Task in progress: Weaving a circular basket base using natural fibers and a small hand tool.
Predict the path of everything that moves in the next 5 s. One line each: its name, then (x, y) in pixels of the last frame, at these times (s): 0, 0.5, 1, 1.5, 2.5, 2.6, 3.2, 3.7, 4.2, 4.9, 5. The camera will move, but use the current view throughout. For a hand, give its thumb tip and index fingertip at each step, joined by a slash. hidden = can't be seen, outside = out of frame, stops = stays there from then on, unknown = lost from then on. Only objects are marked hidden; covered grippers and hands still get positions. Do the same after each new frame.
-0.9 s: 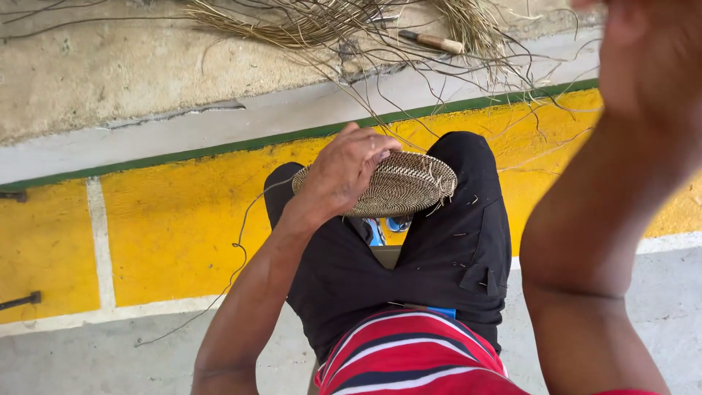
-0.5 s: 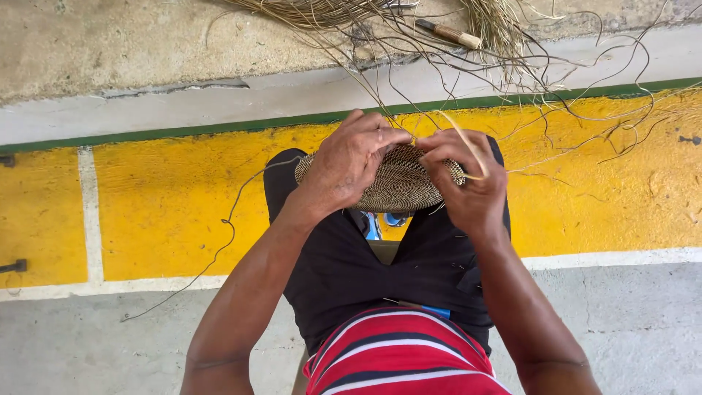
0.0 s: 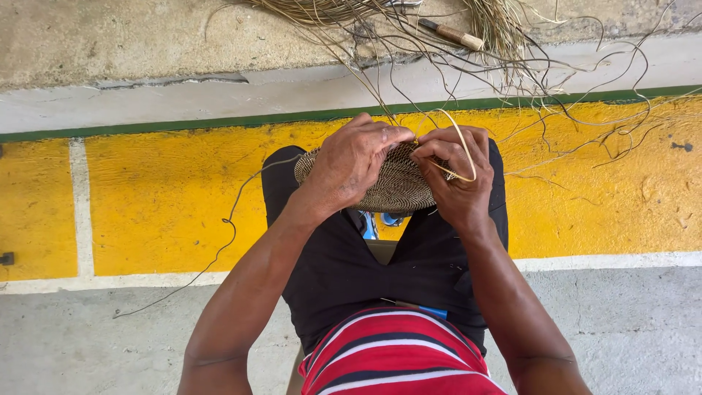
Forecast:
round woven basket base: (381, 178) (381, 177) (377, 179) (378, 178) (378, 203) (378, 204) (380, 208) (375, 200) (379, 189) (388, 179) (390, 181)
pale weaving fiber strand: (463, 140) (462, 141) (451, 143) (441, 157) (419, 257) (421, 261) (435, 234) (397, 228) (445, 178) (414, 221) (406, 224)
left hand: (390, 148)/(409, 135) (391, 149)/(409, 134) (392, 149)/(406, 135) (391, 152)/(409, 135) (401, 213)/(399, 199) (402, 215)/(398, 200) (402, 218)/(399, 206) (400, 204)/(398, 189) (402, 182)/(401, 170) (392, 176)/(422, 162) (394, 176)/(421, 162)
right hand: (410, 157)/(420, 151) (409, 156)/(416, 148) (407, 157)/(411, 149) (411, 162)/(413, 152) (414, 204)/(414, 199) (415, 207)/(412, 202) (417, 219)/(406, 206) (421, 202)/(423, 192) (427, 146)/(430, 158) (415, 162)/(405, 159) (413, 165)/(405, 162)

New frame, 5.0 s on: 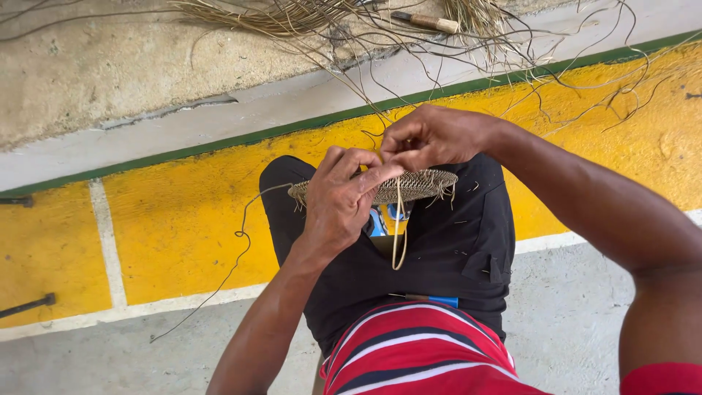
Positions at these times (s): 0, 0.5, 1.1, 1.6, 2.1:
pale weaving fiber strand: (400, 225) (394, 190) (377, 98) (412, 71) (416, 97)
left hand: (378, 181)/(401, 164) (381, 170)/(395, 156) (374, 155)/(381, 142) (364, 155)/(378, 140) (363, 153)/(377, 136)
right hand: (398, 165)/(391, 164) (395, 139)/(388, 133) outside (407, 149)/(419, 123) (398, 156)/(402, 154)

